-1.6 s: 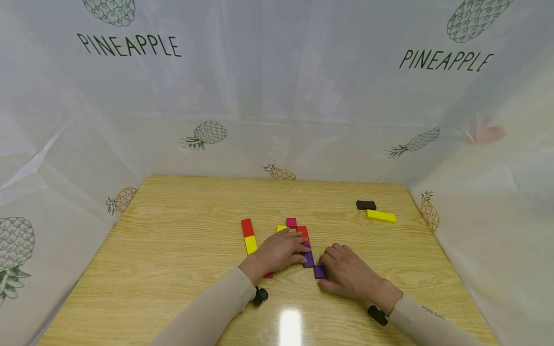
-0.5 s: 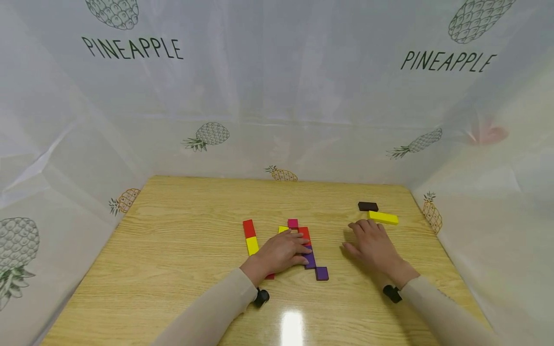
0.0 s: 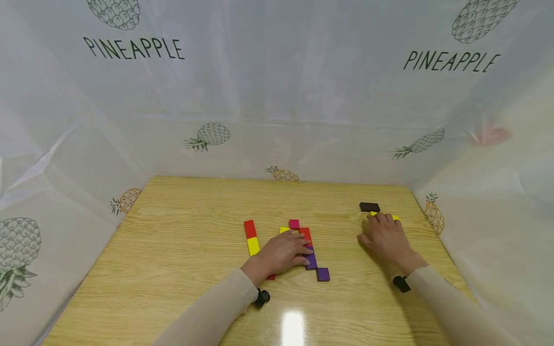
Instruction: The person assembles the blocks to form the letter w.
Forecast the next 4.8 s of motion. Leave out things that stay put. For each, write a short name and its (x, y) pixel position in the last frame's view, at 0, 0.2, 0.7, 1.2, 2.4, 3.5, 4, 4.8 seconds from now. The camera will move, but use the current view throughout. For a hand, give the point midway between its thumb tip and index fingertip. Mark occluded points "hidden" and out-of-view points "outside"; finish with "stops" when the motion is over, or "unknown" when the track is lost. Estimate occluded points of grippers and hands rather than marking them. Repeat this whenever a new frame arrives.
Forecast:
long yellow block: (385, 217) (384, 218) (383, 217) (377, 219) (373, 222) (359, 232) (345, 245) (334, 253)
right hand: (370, 230) (375, 227) (374, 227) (377, 230) (379, 229) (367, 238) (350, 251) (339, 258)

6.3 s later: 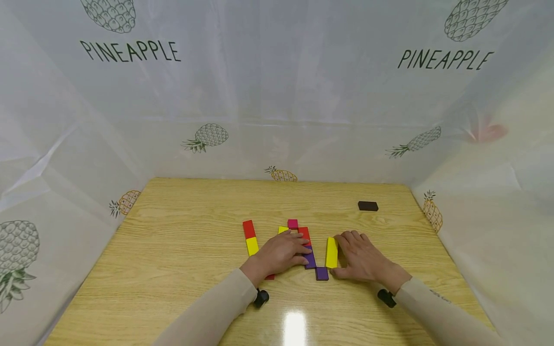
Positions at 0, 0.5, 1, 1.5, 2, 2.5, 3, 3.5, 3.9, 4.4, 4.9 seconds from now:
black block: (368, 206) (368, 206) (368, 206) (365, 206) (366, 210) (371, 213) (371, 212) (366, 211) (354, 214) (336, 220) (334, 224)
right hand: (336, 258) (335, 255) (359, 223) (366, 212) (365, 215) (377, 215) (379, 220) (375, 218) (363, 217) (344, 223) (341, 226)

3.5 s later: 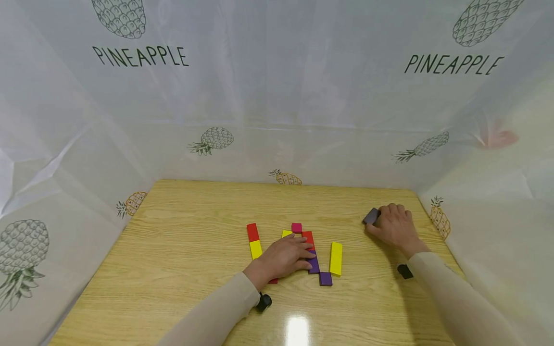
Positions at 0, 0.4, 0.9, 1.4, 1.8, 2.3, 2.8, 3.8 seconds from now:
black block: (371, 216) (359, 219) (341, 224) (339, 228) (338, 228) (338, 231) (337, 233) hidden
right hand: (380, 223) (368, 222) (348, 228) (345, 231) (346, 229) (345, 231) (344, 234) unknown

